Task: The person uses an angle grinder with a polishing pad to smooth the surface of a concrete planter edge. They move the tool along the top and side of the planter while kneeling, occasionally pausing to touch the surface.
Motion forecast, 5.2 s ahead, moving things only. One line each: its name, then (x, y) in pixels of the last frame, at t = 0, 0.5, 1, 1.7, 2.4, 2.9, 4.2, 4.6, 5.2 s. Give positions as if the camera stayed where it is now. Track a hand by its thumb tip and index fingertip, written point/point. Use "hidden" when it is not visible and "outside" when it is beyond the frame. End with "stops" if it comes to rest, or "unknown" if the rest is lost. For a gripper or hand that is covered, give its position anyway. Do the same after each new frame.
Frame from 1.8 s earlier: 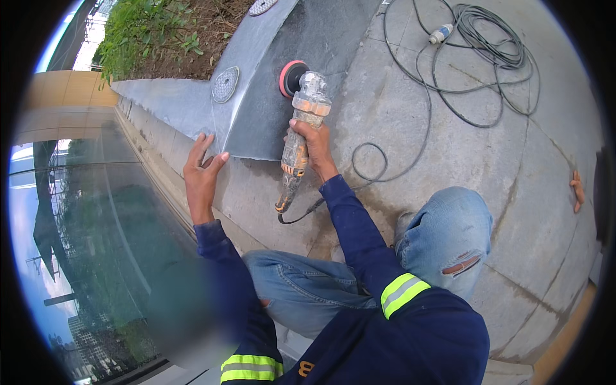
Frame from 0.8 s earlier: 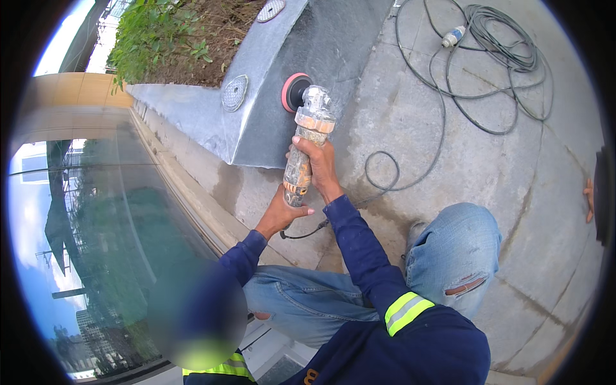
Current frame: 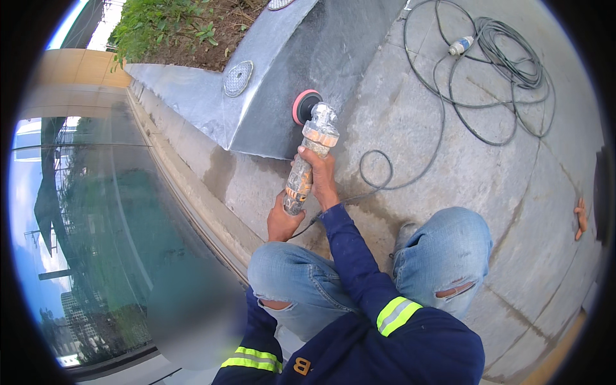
angle grinder with red polishing pad: (309, 154) (307, 159) (311, 156) (302, 165) (310, 151) (313, 153) (315, 163) (308, 154) (311, 147)
right hand: (302, 149)/(304, 147) (298, 155)/(302, 149) (302, 152)/(304, 149) (293, 162)/(294, 158) (303, 147)/(304, 145) (305, 150)/(305, 148) (300, 168)/(315, 154) (292, 162)/(306, 147) (296, 154)/(311, 144)

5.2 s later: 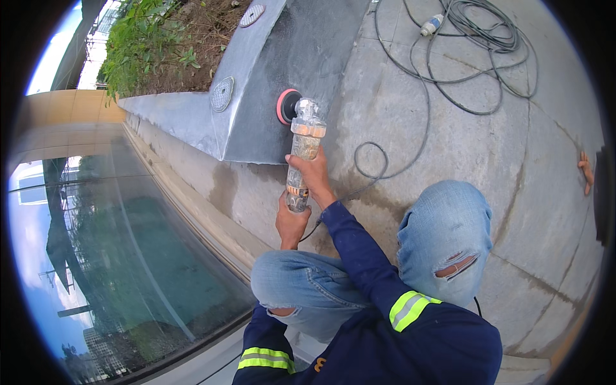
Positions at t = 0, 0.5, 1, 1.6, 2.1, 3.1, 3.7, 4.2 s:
angle grinder with red polishing pad: (303, 148) (301, 121) (308, 101) (312, 94) (314, 98) (315, 72) stops
left hand: (308, 209)/(288, 192) (283, 225)/(267, 196) (334, 255)/(333, 215) (330, 232)/(322, 194) (334, 233)/(330, 193) (336, 233)/(331, 193) (328, 233)/(322, 196) (335, 239)/(328, 199)
right hand: (289, 157)/(302, 145) (287, 129)/(301, 115) (292, 110)/(302, 93) (297, 106)/(307, 87) (301, 108)/(310, 92) (303, 78)/(310, 67) stops

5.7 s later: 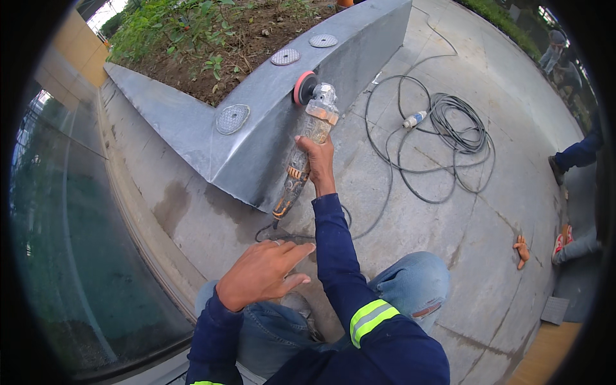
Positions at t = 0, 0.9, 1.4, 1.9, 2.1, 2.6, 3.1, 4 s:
angle grinder with red polishing pad: (311, 136) (311, 143) (314, 141) (314, 137) (321, 121) (308, 134) (300, 150) (300, 158)
right hand: (299, 138)/(308, 128) (301, 142)/(310, 133) (304, 140)/(312, 131) (302, 137)/(311, 127) (309, 123)/(318, 115) (297, 136)/(306, 127) (288, 152)/(299, 142) (287, 156)/(298, 149)

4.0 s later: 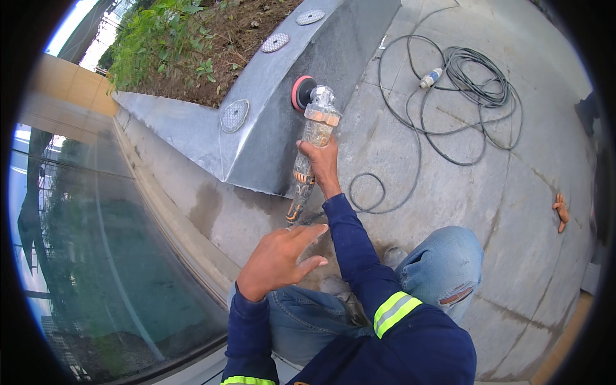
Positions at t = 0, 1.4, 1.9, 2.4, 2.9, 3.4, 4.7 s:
angle grinder with red polishing pad: (314, 140) (315, 136) (316, 136) (317, 133) (317, 131) (315, 128) (321, 118)
right hand: (300, 140)/(311, 130) (302, 139)/(312, 125) (303, 138)/(314, 125) (305, 134)/(316, 121) (304, 132)/(314, 119) (303, 129)/(314, 115) (308, 120)/(319, 108)

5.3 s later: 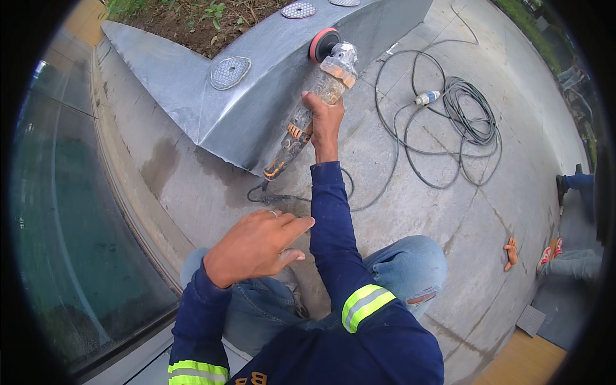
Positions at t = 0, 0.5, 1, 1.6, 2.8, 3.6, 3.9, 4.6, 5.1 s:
angle grinder with red polishing pad: (321, 96) (327, 90) (331, 86) (331, 93) (336, 81) (327, 96) (335, 85) (331, 92) (335, 86)
left hand: (300, 260)/(312, 221) (299, 256)/(312, 219) (300, 255)/(312, 218) (301, 253)/(312, 217) (309, 251)/(320, 216) (298, 251)/(311, 215) (302, 252)/(315, 215) (309, 250)/(321, 215) (308, 250)/(320, 216)
right hand: (307, 95)/(319, 87) (312, 89)/(324, 81) (316, 85)/(327, 79) (318, 89)/(329, 82) (321, 79)/(333, 71) (317, 89)/(327, 82) (323, 83)/(332, 77) (319, 89)/(329, 82) (322, 84)/(332, 77)

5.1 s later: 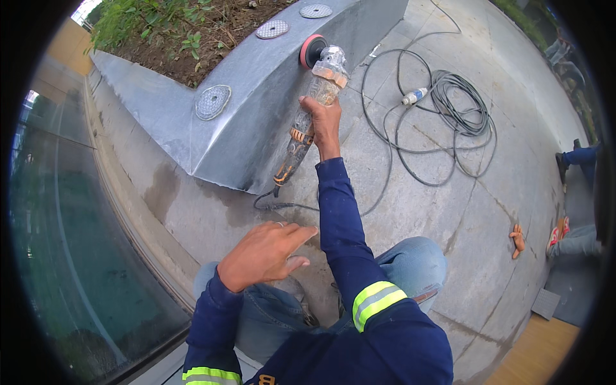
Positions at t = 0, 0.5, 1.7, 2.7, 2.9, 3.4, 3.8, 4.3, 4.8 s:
angle grinder with red polishing pad: (317, 100) (319, 95) (283, 119) (273, 124) (274, 131) (274, 138) (262, 152) (261, 160) (264, 155)
left hand: (303, 264)/(311, 230) (301, 265)/(308, 231) (260, 193)/(252, 188) (245, 205)/(237, 201) (248, 206)/(241, 199) (248, 211)/(239, 201) (240, 228)/(232, 215) (238, 235)/(231, 223) (236, 232)/(230, 220)
right hand: (303, 100)/(313, 91) (306, 95)/(315, 88) (270, 116)/(282, 115) (269, 120)/(268, 119) (271, 125)/(270, 125) (270, 129)/(267, 129) (256, 143)/(256, 141) (255, 155)/(254, 153) (259, 148)/(256, 147)

